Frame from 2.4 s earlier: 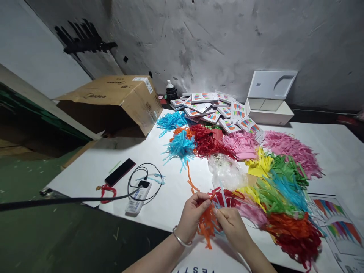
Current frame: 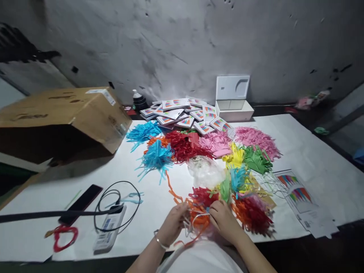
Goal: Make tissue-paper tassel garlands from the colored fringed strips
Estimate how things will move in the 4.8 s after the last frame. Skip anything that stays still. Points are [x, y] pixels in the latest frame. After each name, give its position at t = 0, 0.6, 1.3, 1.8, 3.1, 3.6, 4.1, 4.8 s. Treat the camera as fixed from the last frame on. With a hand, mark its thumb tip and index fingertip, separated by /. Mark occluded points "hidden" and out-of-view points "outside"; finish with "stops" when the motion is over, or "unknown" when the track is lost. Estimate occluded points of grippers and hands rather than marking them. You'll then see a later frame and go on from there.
multicolored tassel garland: [230, 203] [248, 199] [242, 197] [237, 200] [246, 203] [236, 203] [232, 204] [226, 204]
orange tissue tassel: [199, 220] [240, 213] [222, 208] [227, 205] hidden [210, 214] [206, 209] [205, 206]
white garland string: [198, 217] [199, 198] [191, 196] [228, 180] [298, 187] stops
left hand: [188, 203]/[183, 214] [165, 183]/[164, 194] [162, 189]/[168, 191] [153, 193]/[156, 194] [218, 215]/[221, 206] [210, 214]/[212, 200] [207, 214]/[210, 205] [209, 208]/[210, 210]
right hand: [212, 213]/[211, 217] [249, 197]/[245, 193] [220, 194]/[220, 197] [265, 179]/[264, 180] [216, 206]/[214, 209] [212, 208]/[211, 210] [210, 210]/[209, 212] [213, 206]/[208, 204]

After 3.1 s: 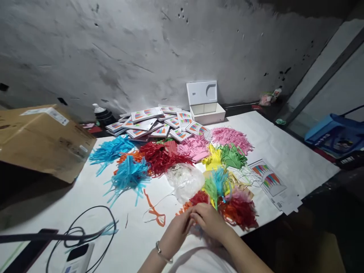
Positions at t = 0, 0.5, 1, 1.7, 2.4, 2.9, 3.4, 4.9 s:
multicolored tassel garland: [222, 203] [214, 205] [211, 207] [205, 209] [162, 222] [152, 216] [162, 214] [176, 220]
orange tissue tassel: hidden [190, 225] [185, 221] [183, 218] hidden hidden hidden hidden
white garland string: [246, 179] [246, 179] [246, 179] [246, 179] [246, 179] [214, 195] [197, 192] [205, 198]
left hand: [195, 224]/[198, 214] [188, 225]/[190, 209] [186, 226]/[189, 215] [187, 219]/[190, 221] [122, 206]/[121, 211] [105, 204]/[101, 208] [149, 210]/[150, 207] [163, 217]/[165, 224]
right hand: [194, 214]/[192, 219] [191, 217]/[191, 220] [191, 220]/[189, 223] [191, 216]/[186, 215] [203, 214]/[193, 203] [189, 248]/[186, 242] [230, 184]/[228, 187] [196, 201]/[193, 196]

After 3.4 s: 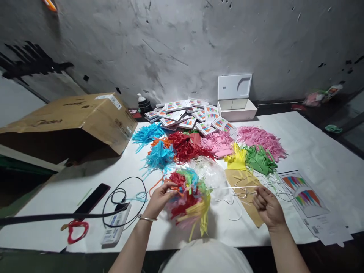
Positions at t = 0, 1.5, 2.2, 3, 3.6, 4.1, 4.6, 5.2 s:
multicolored tassel garland: [187, 197] [197, 206] [197, 202] [194, 197] [192, 218] [195, 222] [179, 209] [193, 221]
white garland string: [239, 188] [250, 195] [240, 196] [243, 196] [242, 198] [245, 198] [253, 203] [263, 207]
left hand: [175, 190]/[176, 188] [186, 200]/[187, 206] [185, 201]/[187, 201] [203, 211]/[206, 203] [202, 208]/[208, 205] [203, 206]/[206, 209] [181, 187]/[183, 192] [201, 206]/[203, 205]
right hand: [258, 188]/[254, 190] [216, 195]/[214, 189] [225, 195]/[224, 201] [199, 204]/[200, 212] [208, 208]/[213, 218] [217, 204]/[220, 213] [281, 196]/[282, 201] [208, 198]/[210, 207]

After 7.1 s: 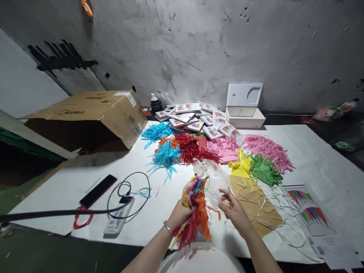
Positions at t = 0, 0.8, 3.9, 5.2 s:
multicolored tassel garland: [193, 211] [184, 204] [189, 220] [195, 224]
white garland string: [266, 212] [261, 215] [258, 204] [255, 202]
left hand: [201, 205]/[195, 183] [198, 203]/[200, 195] unknown
right hand: [219, 203]/[219, 192] [213, 216]/[210, 221] [209, 197]/[208, 204] [219, 209]/[213, 200]

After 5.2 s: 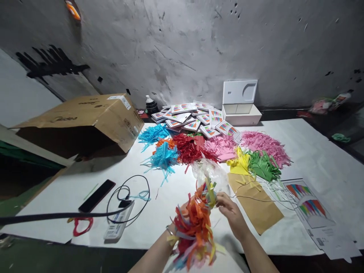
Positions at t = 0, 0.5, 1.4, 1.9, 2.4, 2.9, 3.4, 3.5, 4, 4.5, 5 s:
multicolored tassel garland: [195, 224] [193, 220] [173, 199] stops
printed flat packaging box: hidden hidden [308, 205] [285, 177] [269, 177] [231, 174] [230, 171] [229, 172] [228, 182] [243, 196] [217, 209]
right hand: [217, 208]/[211, 200] [208, 203]/[207, 193] [313, 229]/[307, 226] [298, 222]/[303, 209] [286, 201]/[291, 190] [246, 224]/[245, 233] [232, 204]/[226, 197] [231, 204]/[225, 199] [256, 237]/[253, 237] [262, 204]/[259, 199] [237, 201]/[233, 193]

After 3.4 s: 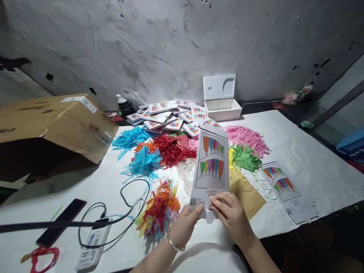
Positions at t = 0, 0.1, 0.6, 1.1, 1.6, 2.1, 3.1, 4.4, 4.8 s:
printed flat packaging box: [212, 171] [211, 173] [210, 183] [225, 195] [198, 216] [200, 214] [200, 219] [204, 200] [195, 208]
left hand: [204, 204]/[211, 202] [203, 205]/[210, 203] [200, 205]/[206, 208] [185, 211]/[190, 177] [194, 201]/[200, 192] [192, 201]/[200, 193] [199, 212]/[210, 206] [185, 200]/[190, 194] [178, 195]/[182, 193]
right hand: [216, 205]/[209, 199] [214, 205]/[208, 202] [242, 232]/[239, 232] [243, 201]/[241, 195] [218, 203]/[213, 196] [217, 198]/[210, 198] [205, 220]/[200, 213] [207, 204]/[206, 198] [205, 208]/[206, 204]

